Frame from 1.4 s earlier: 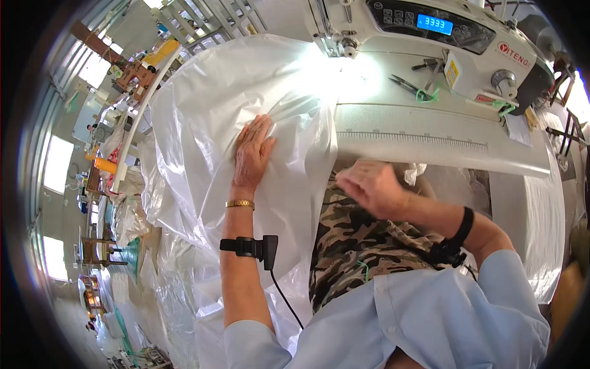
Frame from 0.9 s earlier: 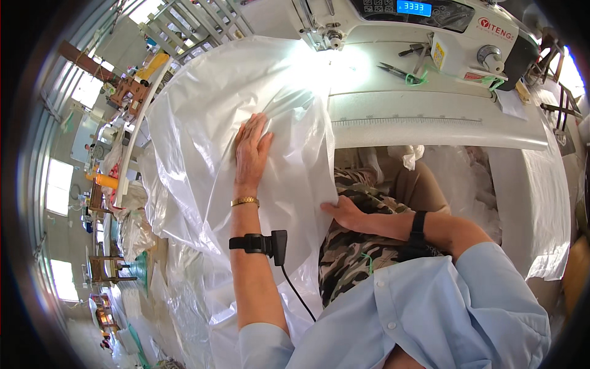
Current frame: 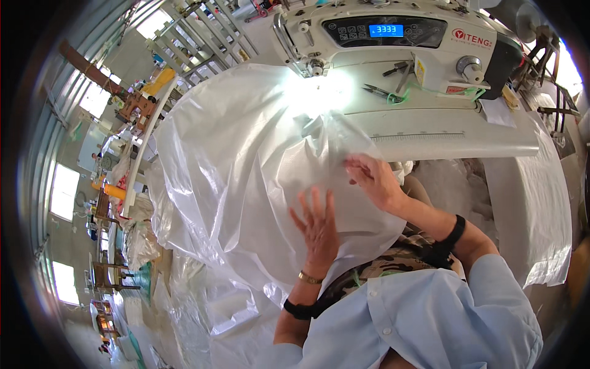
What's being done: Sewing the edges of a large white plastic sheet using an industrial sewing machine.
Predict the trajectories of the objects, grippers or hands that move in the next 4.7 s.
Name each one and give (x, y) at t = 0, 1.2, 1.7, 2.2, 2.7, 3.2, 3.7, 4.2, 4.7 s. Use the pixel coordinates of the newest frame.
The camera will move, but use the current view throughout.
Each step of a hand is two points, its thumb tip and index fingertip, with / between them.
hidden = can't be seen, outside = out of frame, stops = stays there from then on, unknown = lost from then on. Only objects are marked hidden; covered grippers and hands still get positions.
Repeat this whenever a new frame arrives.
large white plastic sheet: (263, 175) (265, 182) (260, 194) (263, 192) (266, 200) (266, 195) (271, 193) (266, 193) (253, 206)
left hand: (331, 218)/(327, 192) (302, 237)/(289, 236) (238, 223)/(236, 234) (226, 213)/(227, 220) (245, 232)/(242, 233) (322, 257)/(319, 260) (318, 254)/(321, 251) (313, 243)/(311, 253) (319, 248)/(318, 252)
right hand: (348, 172)/(348, 163) (307, 269)/(296, 263) (316, 182)/(320, 177) (308, 200)/(313, 195) (332, 295)/(340, 282) (328, 308)/(331, 299) (330, 308)/(333, 302) (371, 247)/(367, 239) (362, 259)/(361, 254)

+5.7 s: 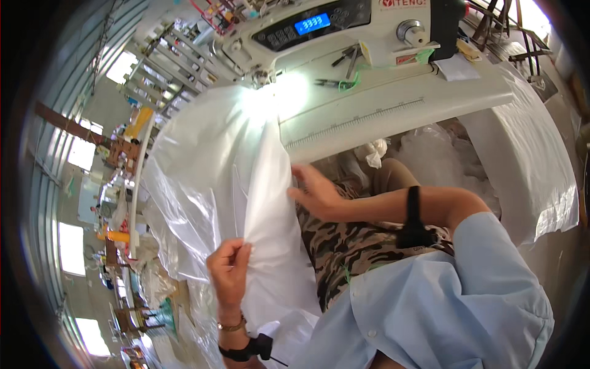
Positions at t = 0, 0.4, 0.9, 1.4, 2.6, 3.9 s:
large white plastic sheet: (230, 189) (221, 186) (225, 214) (222, 218) (231, 214) (219, 182)
left hand: (250, 243)/(250, 246) (292, 251)/(290, 254) (300, 246)/(301, 243) (293, 245)/(286, 231) (301, 238)/(296, 228) (292, 152)/(293, 154)
right hand: (288, 201)/(287, 187) (271, 244)/(264, 236) (289, 175)/(286, 173) (293, 171)/(289, 167) (286, 140)/(280, 124) (290, 130)/(287, 110)

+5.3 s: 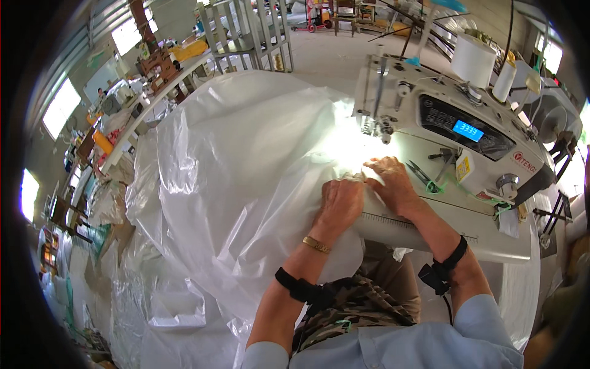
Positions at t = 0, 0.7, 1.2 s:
right hand: (368, 180)/(366, 164) (377, 176)/(376, 167) (377, 189)/(374, 177)

